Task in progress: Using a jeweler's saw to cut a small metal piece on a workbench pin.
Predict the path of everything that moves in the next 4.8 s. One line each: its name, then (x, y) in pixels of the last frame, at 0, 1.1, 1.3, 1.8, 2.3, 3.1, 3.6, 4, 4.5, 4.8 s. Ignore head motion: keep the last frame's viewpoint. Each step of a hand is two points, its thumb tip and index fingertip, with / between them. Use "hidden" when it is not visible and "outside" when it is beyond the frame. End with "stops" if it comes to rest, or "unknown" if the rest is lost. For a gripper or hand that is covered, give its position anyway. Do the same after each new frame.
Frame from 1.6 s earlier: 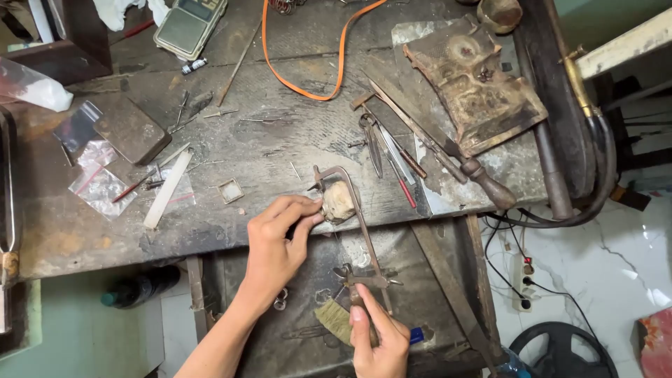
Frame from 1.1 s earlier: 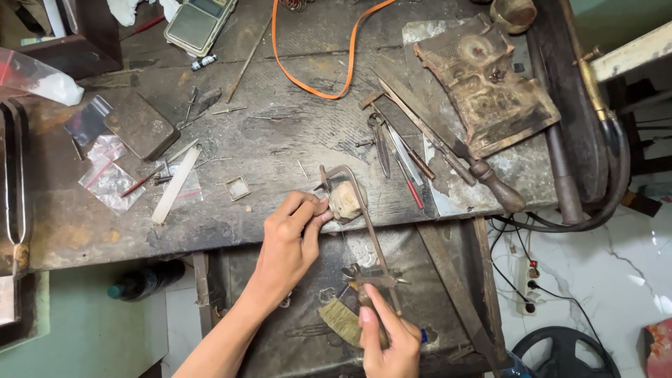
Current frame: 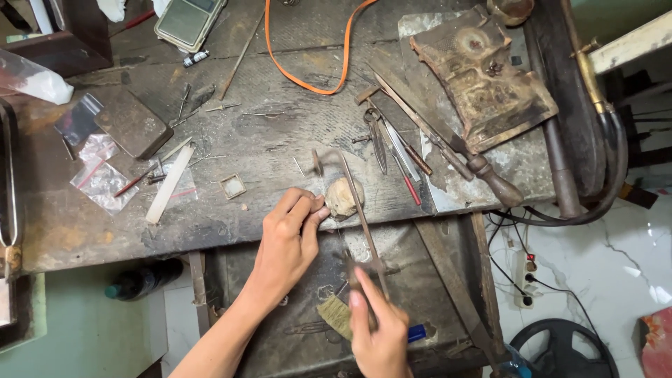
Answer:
jeweler's saw: (363, 218) (360, 208) (369, 230) (362, 214) (364, 222) (358, 214) (359, 216) (359, 225) (434, 223) (428, 223)
left hand: (321, 208)/(318, 217) (321, 206)/(316, 218) (322, 207)/(319, 214) (323, 209)/(324, 205) (323, 207)/(322, 211) (322, 208)/(321, 216) (323, 207)/(317, 221) (323, 207)/(317, 220) (323, 210)/(325, 197) (319, 210)/(320, 193)
right hand: (354, 300)/(355, 272) (349, 281)/(354, 255) (361, 309)/(364, 284) (355, 290)/(358, 266) (356, 302)/(359, 276) (351, 290)/(356, 265) (348, 291)/(354, 266) (347, 301)/(352, 276) (396, 291)/(408, 274) (393, 292)/(404, 275)

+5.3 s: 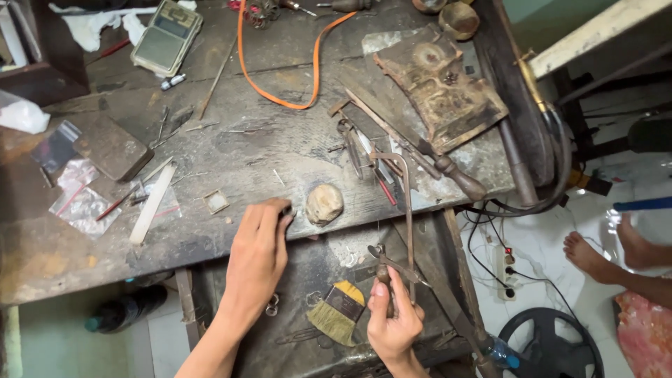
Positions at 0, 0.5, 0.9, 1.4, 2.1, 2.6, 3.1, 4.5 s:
jeweler's saw: (408, 223) (403, 224) (412, 217) (406, 222) (340, 250) (308, 255) (385, 230) (352, 215)
small silver ring: (289, 212) (291, 206) (291, 206) (291, 206) (291, 206) (291, 206) (291, 206) (306, 207)
white wax stick: (153, 204) (153, 204) (153, 204) (153, 204) (305, 270) (259, 233) (161, 212) (161, 212)
left hand: (287, 217)/(287, 207) (319, 258)/(336, 238) (329, 252)/(337, 228) (181, 198)/(156, 181) (314, 281)/(320, 258) (257, 244)/(265, 222) (290, 226)/(278, 204) (308, 213)/(309, 199)
right hand: (380, 289)/(389, 271) (378, 290)/(386, 274) (383, 285)/(391, 267) (381, 289)/(387, 274) (349, 310)/(358, 302) (346, 317)/(354, 297) (368, 303)/(379, 286) (344, 292)/(350, 268)

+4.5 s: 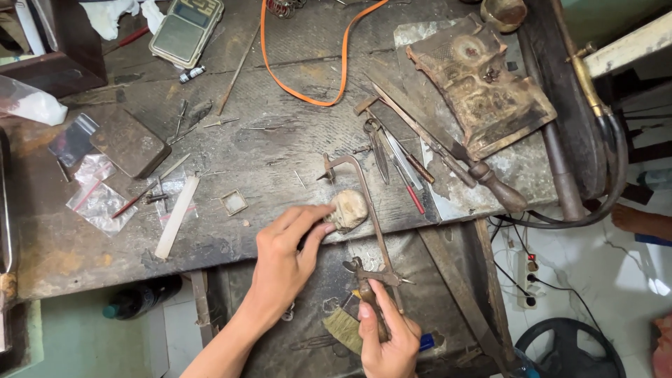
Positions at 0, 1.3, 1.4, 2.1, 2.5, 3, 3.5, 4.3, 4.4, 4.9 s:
jeweler's saw: (376, 226) (366, 228) (368, 230) (365, 231) (365, 229) (369, 232) (365, 224) (372, 241) stops
left hand: (332, 225)/(333, 210) (322, 222)/(330, 218) (319, 223)/(329, 220) (323, 223)/(329, 219) (323, 223)/(328, 222) (324, 223)/(327, 224) (324, 224)/(327, 226) (323, 223)/(325, 222) (326, 224)/(327, 216) (324, 224)/(324, 222)
right hand: (365, 309)/(372, 283) (360, 308)/(363, 281) (363, 310)/(364, 284) (366, 314)/(366, 285) (367, 310)/(368, 282) (374, 320)/(372, 292) (362, 305)/(363, 275) (364, 322)/(366, 296) stops

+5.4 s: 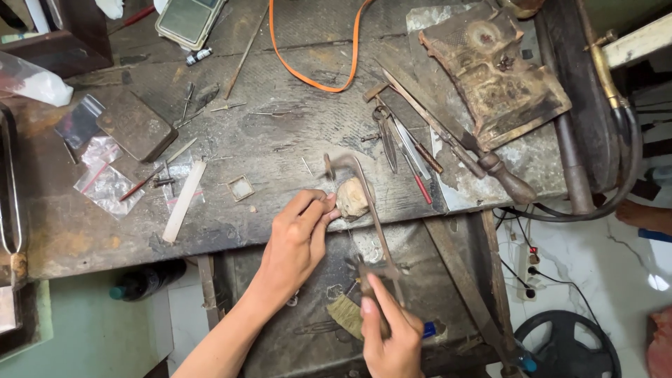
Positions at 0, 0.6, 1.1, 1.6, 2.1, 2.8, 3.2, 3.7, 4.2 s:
jeweler's saw: (378, 224) (367, 200) (370, 217) (372, 233) (368, 212) (374, 227) (370, 220) (374, 229) (376, 229)
right hand: (366, 304)/(370, 277) (355, 277)/(360, 249) (356, 293)/(364, 268) (361, 308)/(368, 287) (358, 289)/(365, 264) (362, 310)/(366, 284) (355, 299)/(360, 274) (363, 310)/(367, 285) (363, 310)/(368, 284)

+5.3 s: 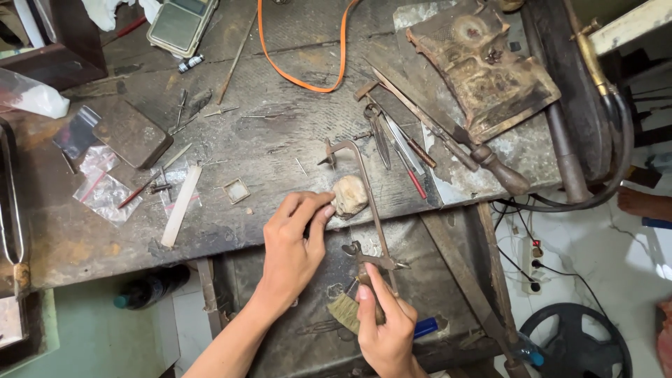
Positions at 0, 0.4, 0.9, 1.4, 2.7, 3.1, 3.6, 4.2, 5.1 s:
jeweler's saw: (375, 213) (363, 206) (362, 210) (363, 225) (361, 219) (376, 228) (413, 217) (414, 219) (389, 223)
small silver ring: (332, 204) (328, 203) (330, 204) (330, 203) (331, 202) (332, 203) (327, 204) (317, 210) (317, 210)
white wax stick: (181, 206) (181, 206) (181, 206) (181, 206) (181, 206) (181, 206) (181, 206) (181, 206) (203, 196)
left hand: (328, 206)/(333, 198) (327, 207)/(328, 196) (324, 207)/(330, 205) (325, 207)/(330, 207) (325, 205)/(326, 213) (326, 205)/(327, 210) (326, 211)/(326, 196) (309, 225)/(309, 210) (196, 214)/(191, 194)
right hand: (363, 291)/(369, 267) (357, 285)/(362, 259) (354, 289)/(360, 263) (356, 303)/(363, 279) (355, 295)/(361, 273) (362, 303)/(369, 280) (386, 292)/(394, 273) (386, 296)/(397, 276) (375, 302)/(388, 282)

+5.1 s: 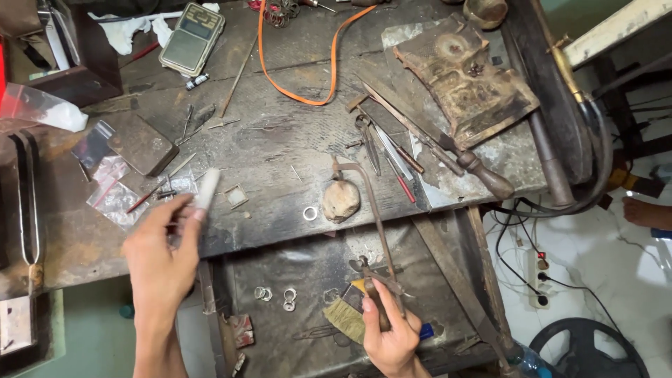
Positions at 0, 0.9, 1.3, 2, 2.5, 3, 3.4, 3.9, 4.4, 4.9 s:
jeweler's saw: (379, 226) (323, 249) (363, 234) (370, 217) (355, 205) (350, 205) (349, 204) (351, 210) (349, 206) (357, 226)
small silver ring: (310, 213) (310, 213) (310, 213) (322, 208) stops
white wax stick: (204, 200) (261, 228) (191, 190) stops
left hand: (196, 215)/(193, 197) (255, 237)/(262, 214) (244, 207)/(237, 195) (325, 211)/(323, 203) (319, 209)/(320, 200) (318, 208)/(321, 204) (319, 207)/(321, 205) (318, 206)/(319, 209) stops
right hand: (365, 302)/(379, 283) (350, 318)/(361, 302) (360, 307)/(369, 290) (360, 295)/(367, 273) (352, 277)/(355, 256) (347, 276)/(352, 255) (344, 275)/(350, 254) (346, 281)/(351, 260) (346, 278)/(349, 255) (351, 301)/(357, 280)

